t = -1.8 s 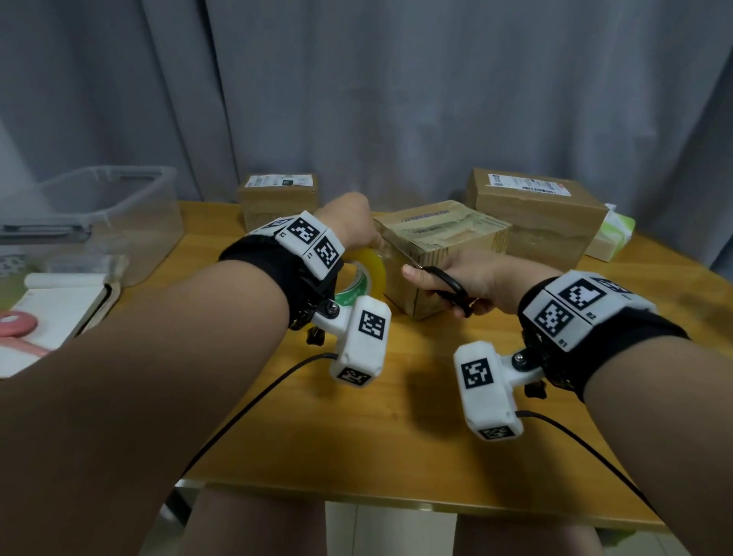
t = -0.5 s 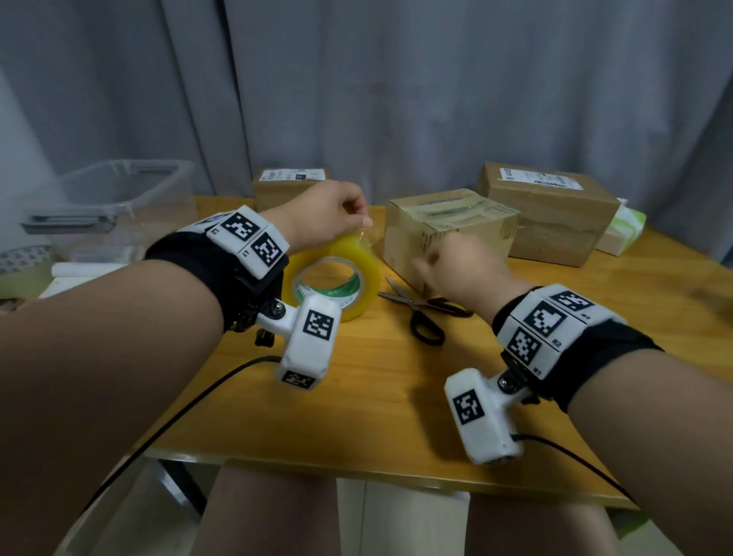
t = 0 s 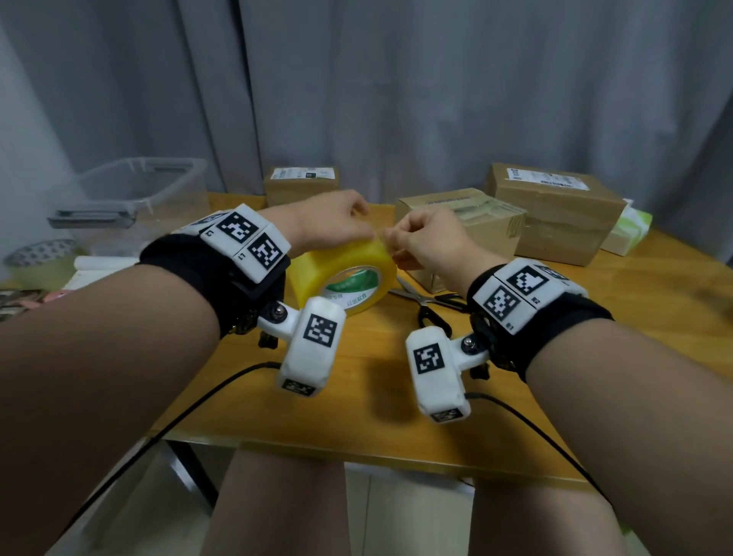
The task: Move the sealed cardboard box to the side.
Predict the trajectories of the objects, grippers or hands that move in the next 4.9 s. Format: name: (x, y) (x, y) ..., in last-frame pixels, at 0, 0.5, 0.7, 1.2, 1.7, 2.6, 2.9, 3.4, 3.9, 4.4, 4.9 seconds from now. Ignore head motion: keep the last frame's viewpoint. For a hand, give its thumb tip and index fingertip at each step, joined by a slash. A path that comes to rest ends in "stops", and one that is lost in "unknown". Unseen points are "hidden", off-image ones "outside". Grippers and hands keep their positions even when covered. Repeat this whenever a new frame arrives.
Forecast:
yellowish packing tape roll: (344, 276) (352, 277) (351, 280) (355, 286) (316, 272) (341, 259) stops
medium cardboard box with purple print: (464, 234) (464, 234) (464, 234) (464, 234) (464, 234) (456, 234) (453, 232) (449, 233) (451, 232) (453, 232) (461, 229)
left hand: (379, 227)/(372, 215) (384, 237)/(385, 226) (386, 244)/(391, 236) (389, 238)/(391, 234) (374, 255)/(364, 244) (424, 222)/(413, 204) (437, 239)/(420, 210) (433, 235)/(412, 209) (458, 215)/(440, 211) (430, 209)/(411, 192) (429, 218)/(438, 228)
right hand: (382, 229)/(392, 242) (384, 224)/(390, 237) (396, 234)/(400, 244) (395, 258)/(396, 248) (476, 245)/(467, 257) (443, 243)/(462, 217) (444, 237)/(465, 222) (441, 222)/(465, 221) (479, 203)/(452, 216) (481, 203)/(476, 200) (484, 223)/(494, 212)

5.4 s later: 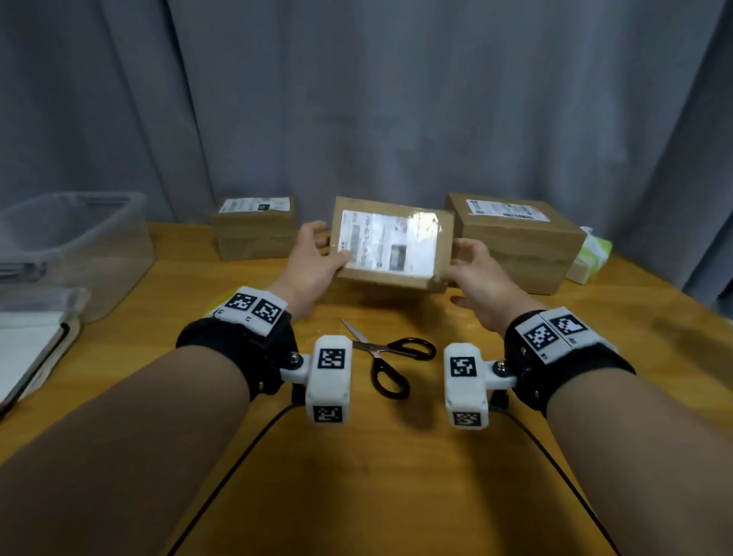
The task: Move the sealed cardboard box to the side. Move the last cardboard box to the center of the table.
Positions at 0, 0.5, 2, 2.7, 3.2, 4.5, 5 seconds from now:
black-handled scissors: (379, 351) (379, 351) (379, 351) (379, 351) (377, 360) (474, 356) (474, 356)
medium cardboard box with purple print: (391, 244) (383, 211) (407, 226) stops
small cardboard box: (255, 227) (255, 227) (256, 224) (303, 207) (310, 256) (412, 304) (410, 300)
left hand: (350, 250)/(331, 227) (358, 192)/(339, 169) (232, 198)/(218, 218) (275, 165)/(253, 189) (295, 227)/(243, 228) (395, 294)/(400, 282) (389, 273)/(389, 277)
right hand: (434, 275)/(449, 244) (421, 196)/(433, 169) (281, 206)/(286, 208) (317, 225)/(348, 205) (357, 352)/(369, 314) (429, 281)/(413, 277) (426, 281)/(400, 282)

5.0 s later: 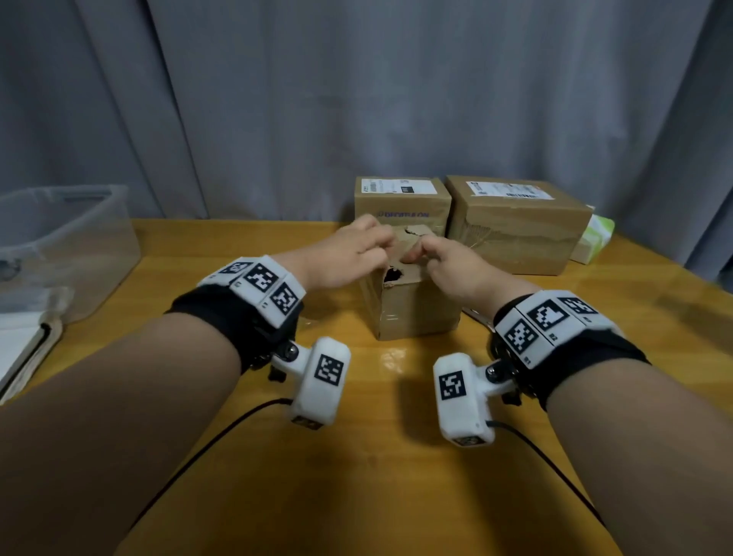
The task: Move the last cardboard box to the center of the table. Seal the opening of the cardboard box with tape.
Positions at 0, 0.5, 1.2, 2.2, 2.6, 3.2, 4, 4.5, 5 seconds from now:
yellowish packing tape roll: (253, 310) (253, 310) (271, 334) (289, 289) (313, 287) (310, 297) (318, 301) (313, 300) (304, 309)
left hand: (388, 256)/(388, 260) (396, 251)/(379, 268) (317, 322)/(288, 286) (321, 270)/(309, 233) (310, 219)/(319, 259) (359, 245)/(312, 258) (354, 256)/(323, 260) (358, 250)/(329, 258) (341, 290)/(355, 250)
right hand: (427, 264)/(400, 265) (394, 265)/(395, 267) (402, 254)/(395, 268) (312, 256)/(329, 258) (362, 221)/(373, 244) (423, 236)/(440, 244) (361, 258)/(371, 241) (364, 252)/(376, 238) (374, 259)/(381, 237)

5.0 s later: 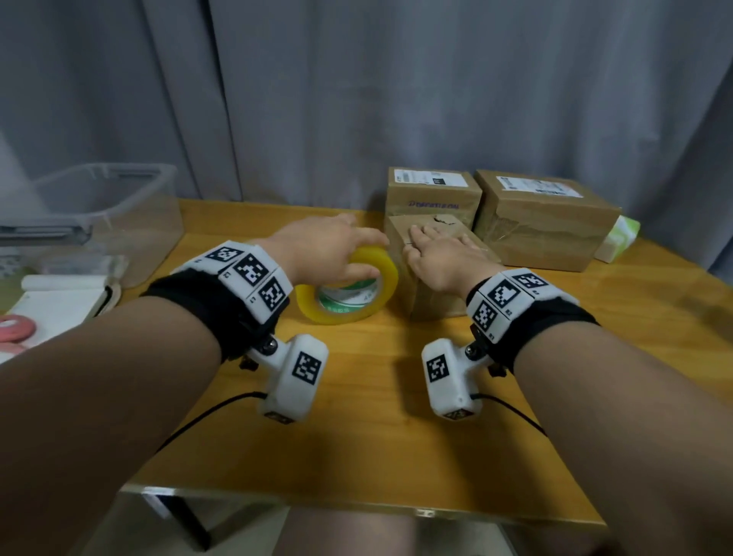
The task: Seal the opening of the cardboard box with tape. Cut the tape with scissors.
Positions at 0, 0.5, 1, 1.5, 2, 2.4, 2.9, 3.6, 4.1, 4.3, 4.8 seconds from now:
black-handled scissors: hidden hidden hidden hidden (513, 313) (510, 301) (428, 214) (469, 225) (450, 353) (423, 332) (426, 325)
yellowish packing tape roll: (346, 285) (346, 292) (331, 291) (337, 289) (348, 292) (336, 293) (355, 282) (349, 285) (359, 284) stops
left hand: (382, 270)/(394, 234) (392, 260)/(389, 245) (375, 265)/(381, 245) (376, 265)/(382, 243) (390, 241)/(376, 248) (375, 240)/(367, 245) (382, 250)/(372, 251) (386, 261)/(375, 262) (389, 264)/(375, 263) (384, 263)/(373, 262) (390, 264)/(373, 257)
right hand: (409, 244)/(415, 224) (409, 252)/(420, 226) (411, 251)/(422, 223) (410, 244)/(423, 228) (527, 314)/(523, 324) (502, 303)/(526, 284) (413, 235)/(433, 213) (443, 214)/(439, 233) (411, 318)/(424, 372) (387, 288)/(394, 337) (385, 298)/(403, 333)

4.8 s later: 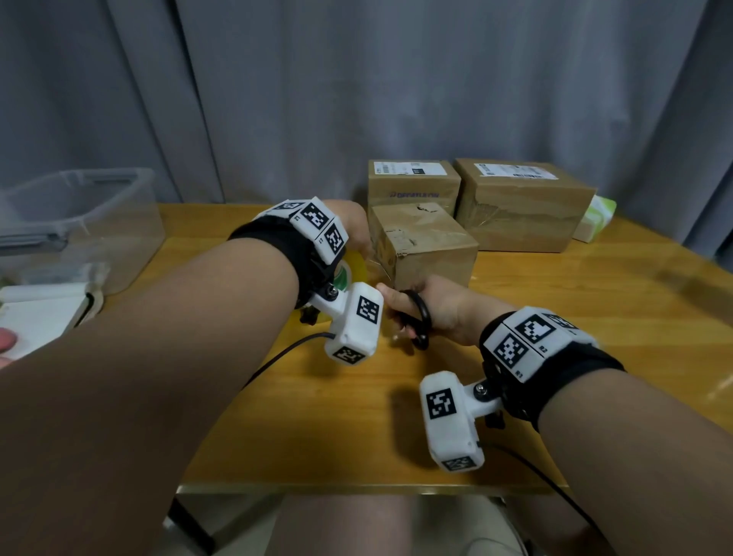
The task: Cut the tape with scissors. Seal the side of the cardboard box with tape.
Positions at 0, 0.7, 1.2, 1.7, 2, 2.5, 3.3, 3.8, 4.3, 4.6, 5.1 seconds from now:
black-handled scissors: (410, 310) (379, 317) stops
yellowish packing tape roll: (344, 272) (309, 273) (292, 277) (300, 278) (357, 292) (453, 294) (440, 292) (435, 297) (436, 291) stops
left hand: (373, 254)/(356, 249) (332, 237)/(333, 238) (327, 230)/(322, 231) (332, 228)/(328, 230) (364, 214)/(352, 204) (425, 219)/(420, 227) (403, 209)/(394, 209) (398, 224)/(385, 227) (410, 211)/(410, 213) (399, 228)/(393, 207) (405, 229)/(412, 216)
right hand: (369, 286)/(388, 320) (375, 290)/(390, 295) (397, 257)/(406, 214) (330, 240)/(346, 248) (347, 214)/(364, 214) (426, 238)/(436, 235) (421, 237)/(419, 245) (412, 240)/(411, 247) (421, 235)/(419, 249) (428, 231)/(424, 244) (431, 228)/(431, 240)

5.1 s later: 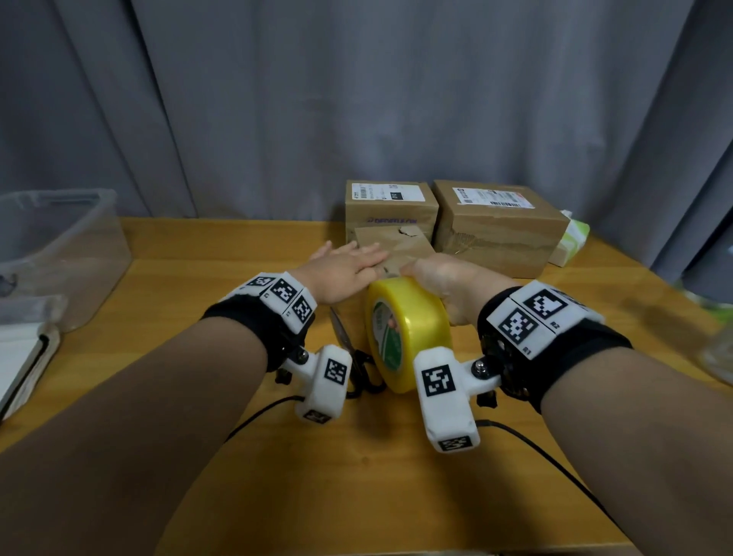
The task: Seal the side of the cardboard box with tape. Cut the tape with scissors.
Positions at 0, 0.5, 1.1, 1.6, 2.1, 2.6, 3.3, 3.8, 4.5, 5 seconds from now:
yellowish packing tape roll: (407, 332) (398, 330) (318, 298) (309, 267) (300, 287) (303, 292) (306, 288) (302, 279) (300, 288) (298, 289)
small cardboard box: (395, 266) (395, 266) (395, 281) (412, 279) (418, 279) stops
left hand: (379, 266)/(388, 249) (362, 234)/(356, 286) (357, 272)/(344, 273) (330, 247)/(329, 227) (335, 261)/(330, 239) (348, 254)/(339, 251) (336, 268)/(340, 239) (331, 258)/(337, 237) (334, 256)/(334, 247) (332, 255)/(330, 248)
right hand: (405, 270)/(404, 285) (396, 275)/(392, 276) (371, 259)/(375, 248) (359, 268)/(357, 235) (364, 261)/(373, 234) (360, 248)/(379, 239) (370, 261)/(370, 247) (374, 260)/(365, 245) (354, 238)/(364, 240) (335, 358)/(359, 349)

